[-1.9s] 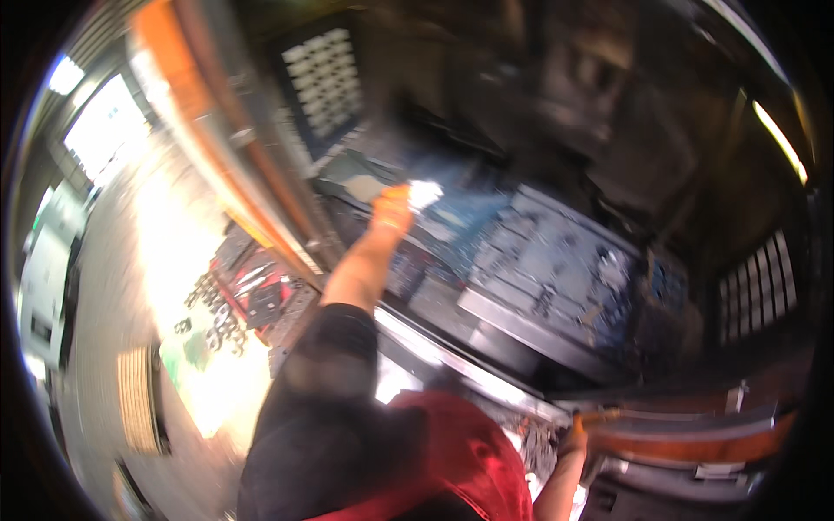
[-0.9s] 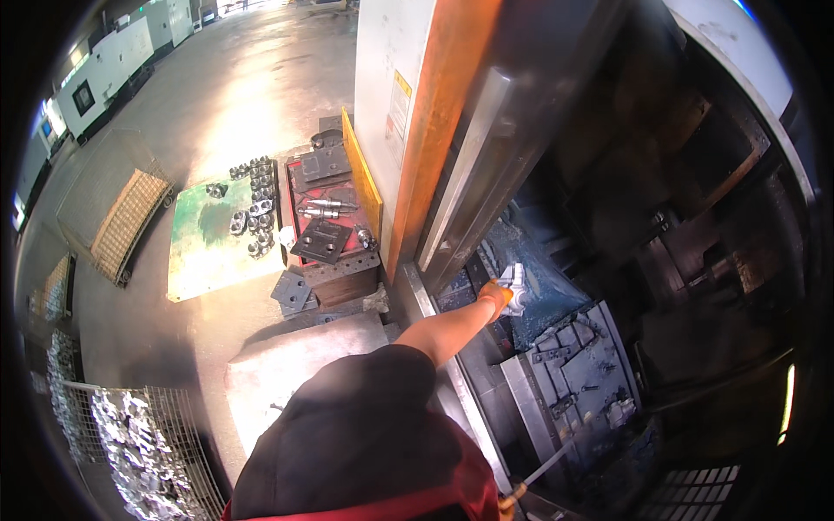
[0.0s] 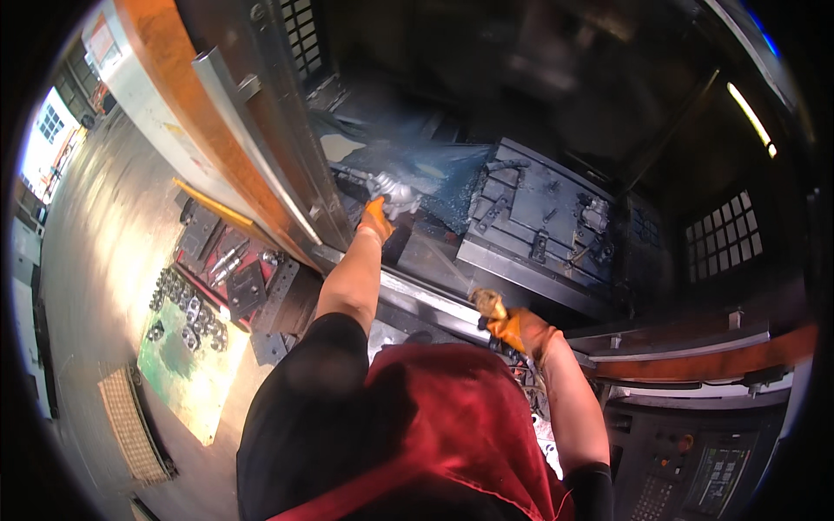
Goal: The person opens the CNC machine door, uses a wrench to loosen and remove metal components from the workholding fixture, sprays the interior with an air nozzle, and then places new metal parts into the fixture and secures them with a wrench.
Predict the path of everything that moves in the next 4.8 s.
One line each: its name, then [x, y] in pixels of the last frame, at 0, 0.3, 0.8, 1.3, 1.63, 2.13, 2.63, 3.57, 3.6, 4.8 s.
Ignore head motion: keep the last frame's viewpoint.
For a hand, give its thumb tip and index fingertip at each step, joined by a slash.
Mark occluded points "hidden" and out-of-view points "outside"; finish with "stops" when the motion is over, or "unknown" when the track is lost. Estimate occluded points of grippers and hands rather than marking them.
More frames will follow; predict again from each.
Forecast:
silver cast metal housing: [394, 194] [405, 193] [404, 191] [391, 194] [379, 196] [412, 194] [419, 186] [368, 294] [364, 292] [410, 182]
brass air gun with long nozzle: [489, 303] [520, 283] [518, 280] [490, 299] [475, 288] [481, 255] [506, 301] [526, 313] [531, 310] [496, 297]
left hand: [388, 199]/[388, 198] [408, 218]/[411, 198] [401, 191]/[399, 189] [376, 200]/[366, 199] [369, 198]/[359, 199] [389, 192]/[387, 190] [405, 186]/[408, 182] [357, 295]/[372, 286] [355, 296]/[370, 287] [396, 186]/[396, 183]
right hand: [494, 314]/[494, 320] [516, 303]/[516, 297] [518, 302]/[510, 299] [493, 317]/[495, 318] [483, 308]/[486, 308] [475, 277]/[477, 281] [503, 319]/[502, 319] [515, 311]/[506, 323] [514, 311]/[506, 322] [495, 305]/[487, 305]

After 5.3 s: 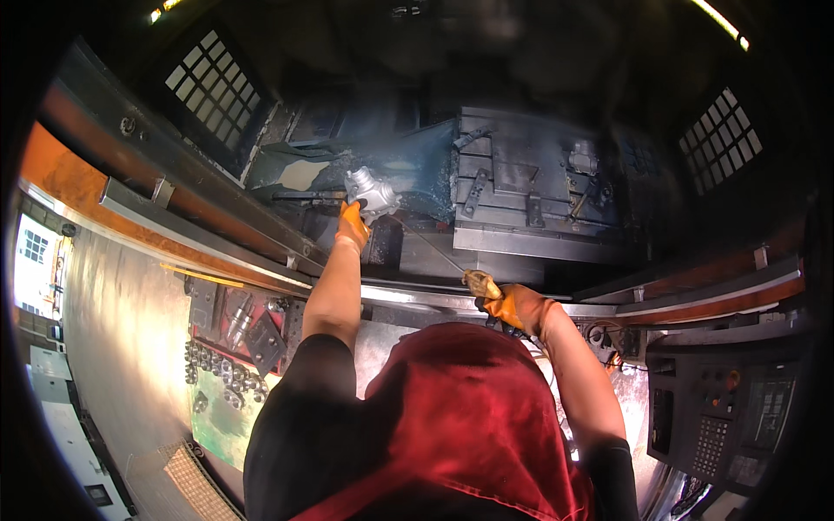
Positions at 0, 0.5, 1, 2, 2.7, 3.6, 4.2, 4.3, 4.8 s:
silver cast metal housing: [371, 194] [364, 206] [387, 208] [368, 152] [384, 188] [378, 212] [370, 199] stops
brass air gun with long nozzle: [481, 284] [475, 268] [483, 282] [565, 298] [516, 296] [535, 350] [507, 317] [506, 313] [495, 324]
left hand: [360, 199]/[355, 194] [359, 210]/[361, 206] [368, 216]/[371, 207] [327, 194]/[340, 166] [377, 199]/[373, 183] [374, 222]/[359, 215] [365, 212]/[352, 202] [363, 212]/[351, 201] [376, 202]/[378, 199]
right hand: [489, 302]/[488, 301] [481, 289]/[477, 290] [491, 301]/[482, 300] [570, 327]/[566, 306] [519, 312]/[518, 312] [525, 363]/[523, 360] [502, 336]/[502, 332] [500, 330]/[502, 327] [506, 334]/[503, 333]

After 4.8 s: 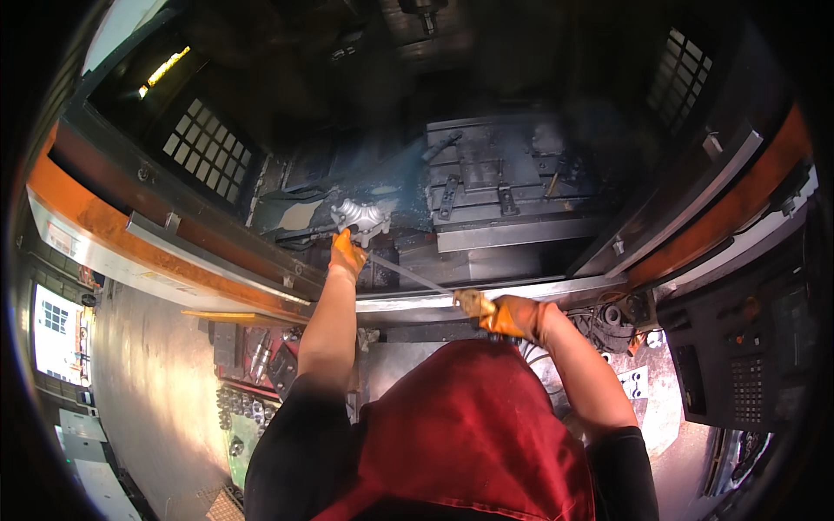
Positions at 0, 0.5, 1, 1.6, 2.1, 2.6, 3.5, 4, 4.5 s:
silver cast metal housing: [362, 219] [387, 267] [380, 292] [395, 278] [420, 275] [444, 263] [476, 256] [486, 259] [489, 225]
brass air gun with long nozzle: [474, 303] [519, 261] [514, 248] [555, 311] [602, 264] [637, 250] [623, 270] [623, 270] hidden
left hand: [368, 222]/[369, 220] [375, 270]/[378, 258] [365, 293]/[372, 281] [385, 285]/[388, 284] [408, 281]/[414, 280] [429, 260]/[440, 258] [467, 245]/[474, 237] [476, 252]/[478, 217] [480, 225]/[481, 196]
right hand: [494, 316]/[492, 317] [503, 281]/[503, 287] [501, 258]/[501, 271] [545, 317]/[550, 318] [594, 260]/[598, 263] [616, 249]/[620, 268] [479, 249]/[485, 242] [502, 244]/[495, 241] [503, 220]/[506, 196]

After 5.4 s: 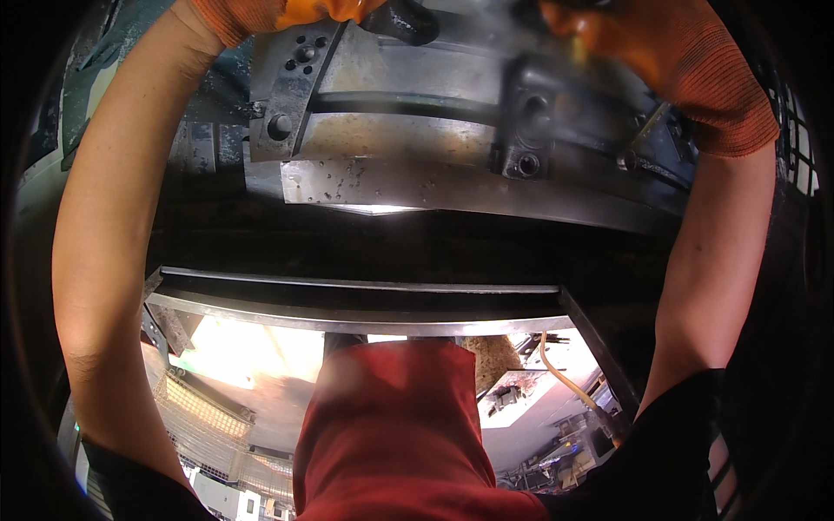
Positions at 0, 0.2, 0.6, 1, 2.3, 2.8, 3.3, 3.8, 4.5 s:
silver cast metal housing: [450, 7] [442, 22] hidden hidden outside stops
silver cast metal housing: hidden hidden hidden hidden [689, 12] hidden [74, 186] [131, 208] [79, 280]
brass air gun with long nozzle: hidden hidden hidden hidden hidden hidden hidden [655, 429] outside
left hand: [394, 16]/outside [392, 30]/outside [410, 32]/outside outside [259, 319]/[255, 302] [275, 190]/[349, 69] [115, 194]/[115, 186] [145, 191]/[160, 181] [74, 287]/[100, 241]
right hand: [561, 13]/outside [541, 31]/outside [528, 35]/outside [525, 39]/outside [646, 34]/[653, 25] unknown

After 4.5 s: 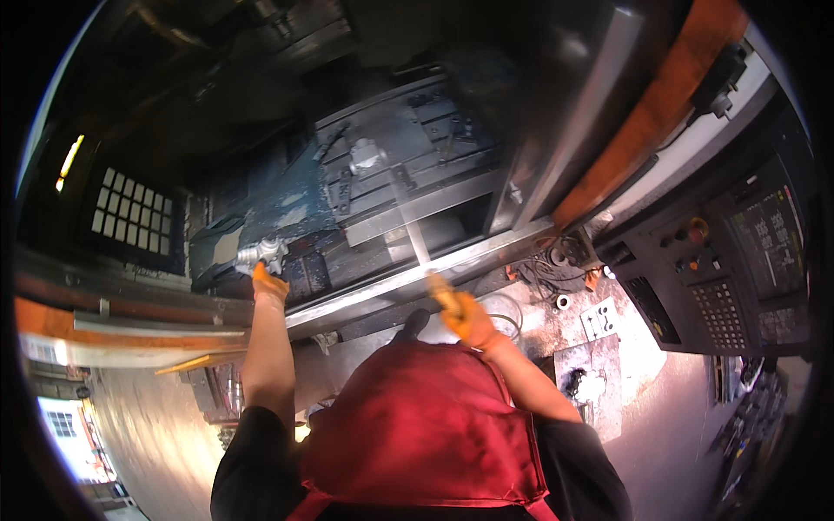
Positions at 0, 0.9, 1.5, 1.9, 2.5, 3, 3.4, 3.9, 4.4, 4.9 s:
silver cast metal housing: [262, 257] [277, 248] [267, 242] [251, 240] [225, 225] [245, 240] [248, 238] [258, 237] [250, 241] [269, 247]
brass air gun with long nozzle: [442, 290] [359, 311] [306, 282] [346, 284] [328, 295] [354, 276] [350, 297] [349, 300] [342, 293] [344, 272]
left hand: [257, 259]/[269, 261] [266, 249]/[278, 256] [248, 252]/[263, 252] [260, 266]/[256, 263] [229, 241]/[216, 234] [239, 249]/[245, 246] [244, 250]/[248, 245] [255, 251]/[254, 245] [248, 254]/[245, 248] [259, 255]/[264, 248]
right hand: [446, 312]/[451, 299] [372, 329]/[376, 332] [311, 303]/[326, 313] [354, 307]/[365, 311] [336, 319]/[342, 324] [362, 302]/[369, 307] [360, 320]/[369, 320] [359, 327]/[368, 327] [353, 318]/[357, 319] [353, 289]/[351, 293]

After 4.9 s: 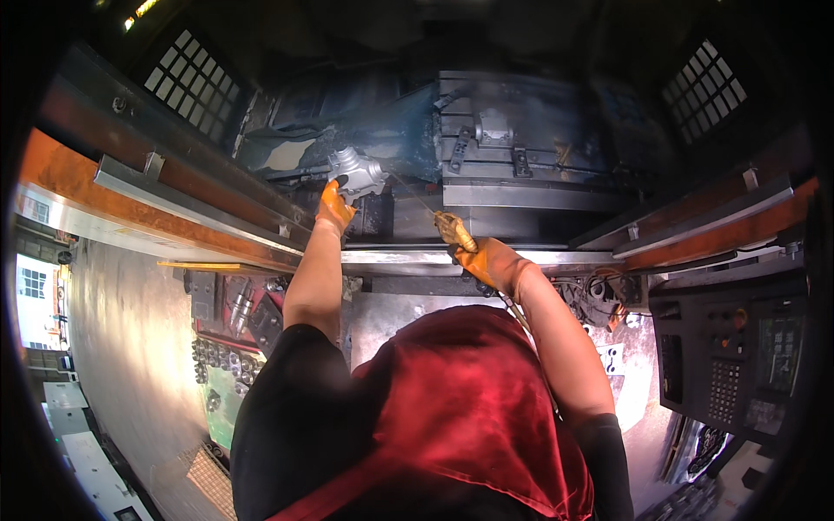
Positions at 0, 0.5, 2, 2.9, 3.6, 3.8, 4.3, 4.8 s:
silver cast metal housing: [356, 173] [354, 181] [313, 137] [336, 176] [349, 140] [343, 135] [340, 150] [328, 156]
brass air gun with long nozzle: [455, 232] [450, 232] [562, 272] [544, 275] [486, 269] [481, 271] [463, 266] [457, 256]
left hand: [343, 178]/[348, 172] [338, 187]/[345, 183] [286, 174]/[300, 141] [279, 219]/[305, 180] [342, 152]/[338, 138] [337, 148]/[328, 133] [336, 159]/[327, 146] [322, 167]/[313, 154]
right hand: [460, 253]/[454, 256] [454, 256]/[453, 260] [561, 299]/[552, 295] [541, 301]/[532, 295] [498, 301]/[495, 297] [493, 294]/[491, 294] [465, 295]/[469, 301] [459, 284]/[466, 294]

